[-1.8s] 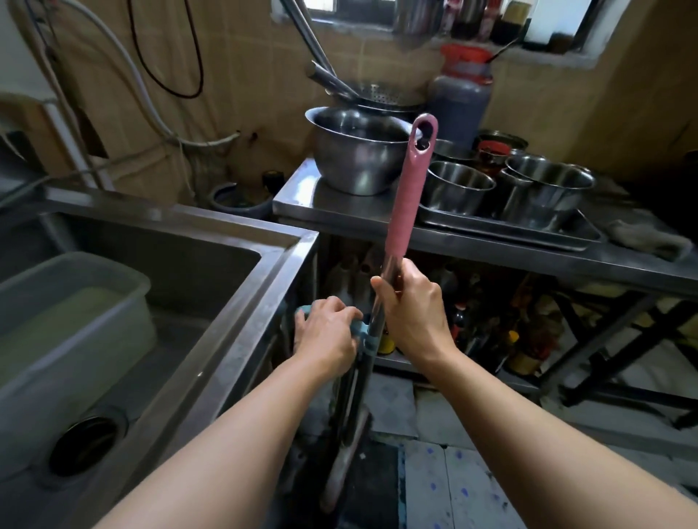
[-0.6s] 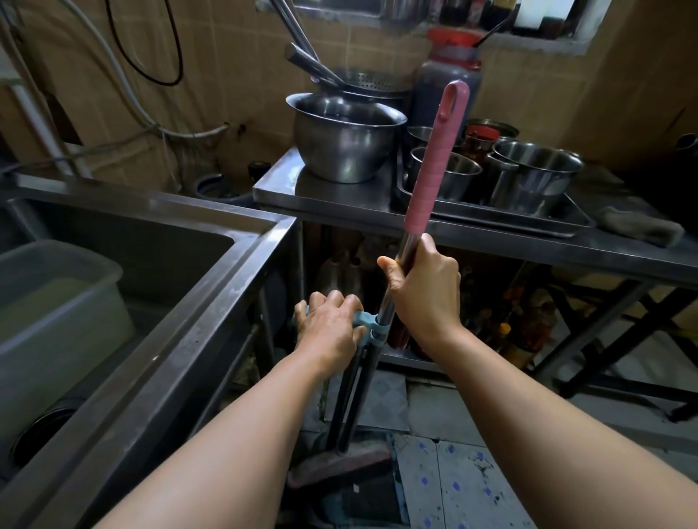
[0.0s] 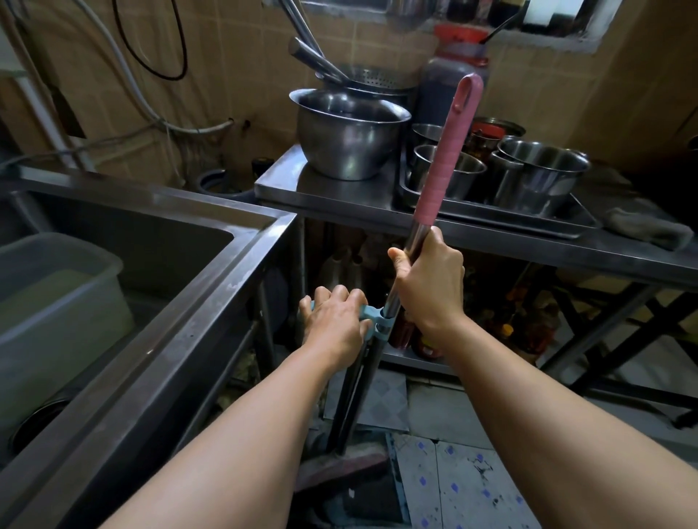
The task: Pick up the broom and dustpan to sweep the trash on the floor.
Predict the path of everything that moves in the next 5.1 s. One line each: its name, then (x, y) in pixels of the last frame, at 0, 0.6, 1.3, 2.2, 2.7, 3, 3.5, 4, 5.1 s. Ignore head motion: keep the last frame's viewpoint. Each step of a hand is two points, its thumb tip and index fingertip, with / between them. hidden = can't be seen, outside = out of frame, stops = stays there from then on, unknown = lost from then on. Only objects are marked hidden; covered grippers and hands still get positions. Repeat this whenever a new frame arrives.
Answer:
pink-handled broom: (392, 305) (428, 351) (502, 365) (594, 385) (582, 459) (570, 484) (601, 500) outside outside
blue long-handled dustpan: (365, 491) (366, 452) (417, 508) stops
left hand: (372, 309)/(367, 298) (352, 312)/(345, 300) (439, 275)/(414, 235) (661, 299)/(664, 280) (588, 417)/(556, 399) (572, 455)/(545, 428) (614, 470)/(556, 447) outside outside
right hand: (393, 244)/(409, 248) (426, 283)/(442, 284) (484, 291)/(498, 275) (548, 418)/(551, 388) (576, 468)/(559, 444) (572, 489)/(551, 459) (614, 502)/(576, 459) (540, 465)/(573, 480) (693, 521)/outside

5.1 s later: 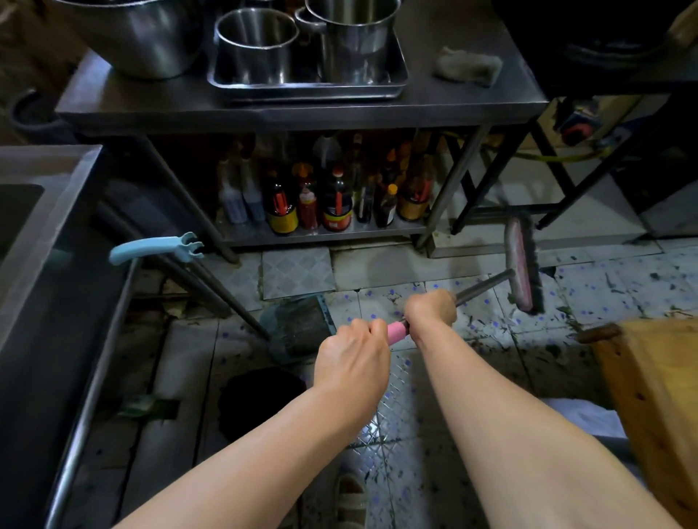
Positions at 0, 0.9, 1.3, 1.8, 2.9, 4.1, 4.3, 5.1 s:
pink-handled broom: (467, 294) (424, 270) (366, 252) (358, 257) (548, 238) (696, 204) outside outside
blue long-handled dustpan: (297, 327) (297, 327) (216, 304) (232, 300) (428, 234) (604, 160) (636, 162) outside
left hand: (369, 339)/(371, 329) (291, 264)/(284, 256) (197, 247)/(192, 225) (176, 256)/(186, 245) (447, 181)/(438, 165) (665, 109)/(664, 97) (697, 111)/outside outside
right hand: (421, 305)/(441, 305) (382, 279)/(394, 280) (325, 268)/(338, 266) (326, 271)/(334, 270) (508, 241)/(515, 249) (668, 199)/outside (688, 204)/outside outside

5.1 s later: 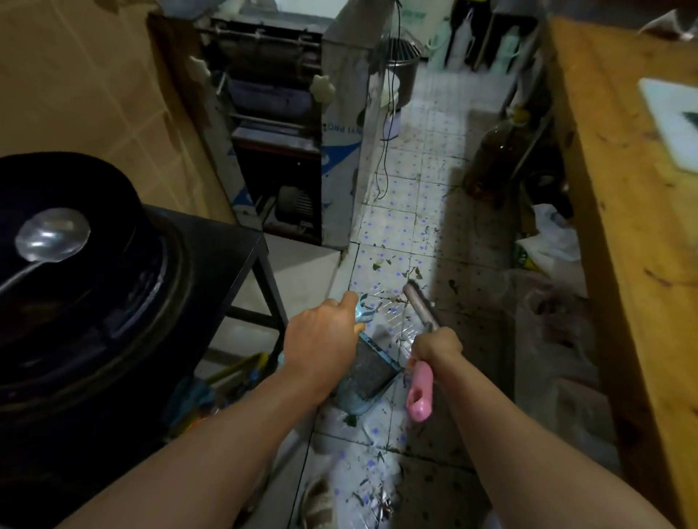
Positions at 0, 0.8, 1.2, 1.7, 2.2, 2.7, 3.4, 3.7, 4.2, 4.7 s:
pink-handled broom: (431, 326) (433, 248) (427, 216) (411, 201) (403, 213) (402, 248) (403, 288) (435, 261) (471, 232) (472, 247)
blue long-handled dustpan: (368, 373) (388, 250) (407, 197) (403, 171) (398, 178) (389, 205) (379, 248) (418, 221) (461, 193) (465, 204)
left hand: (367, 313)/(351, 296) (384, 212)/(373, 201) (400, 174)/(390, 167) (397, 155)/(386, 151) (394, 165)/(385, 160) (385, 188)/(375, 182) (380, 221)/(371, 214) (418, 199)/(409, 192) (458, 179)/(450, 174) (464, 189)/(457, 184)
right hand: (417, 342)/(431, 343) (421, 263)/(428, 266) (421, 226)/(427, 229) (407, 211)/(412, 209) (406, 221)/(413, 216) (408, 257)/(409, 248) (405, 294)/(413, 291) (438, 272)/(444, 271) (470, 240)/(476, 242) (470, 259)/(477, 260)

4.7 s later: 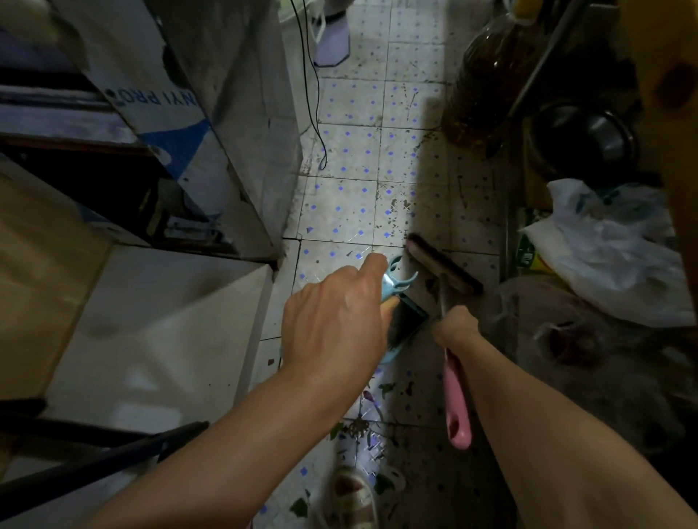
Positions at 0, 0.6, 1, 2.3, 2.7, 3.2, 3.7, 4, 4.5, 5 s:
pink-handled broom: (444, 300) (401, 446) outside outside outside outside outside outside outside outside
blue long-handled dustpan: (401, 323) outside outside outside outside outside outside outside hidden outside
left hand: (396, 282)/(380, 259) outside/(248, 506) outside outside outside outside outside outside unknown
right hand: (440, 328)/(454, 320) (394, 482)/(413, 468) outside outside outside outside outside outside outside outside

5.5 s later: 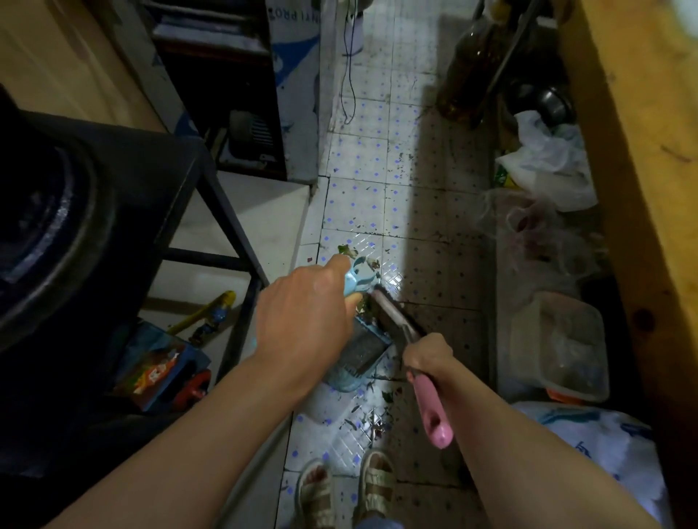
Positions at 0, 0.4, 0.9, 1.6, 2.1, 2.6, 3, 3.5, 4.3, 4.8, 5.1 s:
pink-handled broom: (407, 338) (389, 278) (367, 211) (363, 262) (365, 343) (363, 346) (345, 281) (352, 281) (388, 393) (387, 399) (382, 364)
blue long-handled dustpan: (361, 351) (340, 279) (338, 186) (331, 238) (312, 377) (292, 419) (298, 317) (313, 292) (328, 475) outside (330, 497)
left hand: (362, 281)/(344, 267) (334, 220)/(316, 210) (328, 151)/(312, 144) (320, 196)/(303, 189) (302, 315)/(280, 305) (279, 357)/(257, 342) (282, 274)/(261, 270) (297, 255)/(277, 247) (304, 409)/(278, 390) (286, 488)/(261, 468) (309, 446)/(282, 427)
right hand: (414, 353)/(417, 354) (394, 287)/(399, 290) (367, 221)/(378, 215) (368, 276)/(375, 270) (374, 360)/(380, 340) (371, 370)/(379, 361) (351, 299)/(358, 292) (363, 304)/(365, 296) (395, 421)/(401, 413) (392, 431)/(402, 418) (391, 390)/(398, 379)

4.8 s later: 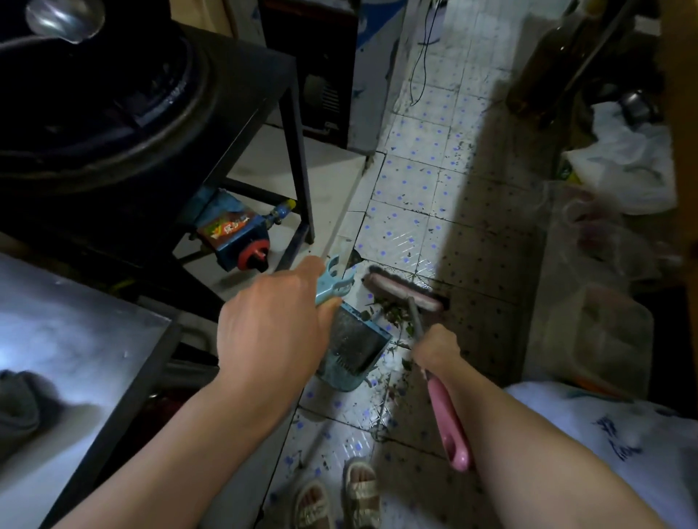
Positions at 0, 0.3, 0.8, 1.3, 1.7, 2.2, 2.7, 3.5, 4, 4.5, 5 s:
pink-handled broom: (417, 321) (416, 294) (404, 315) (403, 382) (424, 376) (478, 347) (447, 384) (394, 489) (425, 519) (372, 519) (388, 436)
blue long-handled dustpan: (352, 346) (368, 321) (369, 328) (343, 426) (363, 445) (442, 358) (406, 419) outside outside outside outside
left hand: (338, 287)/(319, 271) (358, 276)/(336, 259) (355, 284)/(335, 272) (328, 360)/(306, 343) (354, 375)/(334, 358) (438, 313)/(418, 301) (405, 365)/(382, 354) outside outside outside outside
right hand: (417, 347)/(428, 342) (421, 317)/(428, 313) (411, 341)/(416, 333) (406, 414)/(413, 405) (429, 410)/(436, 402) (476, 366)/(484, 367) (442, 408)/(451, 405) (389, 524)/(400, 518) outside outside (386, 463)/(403, 455)

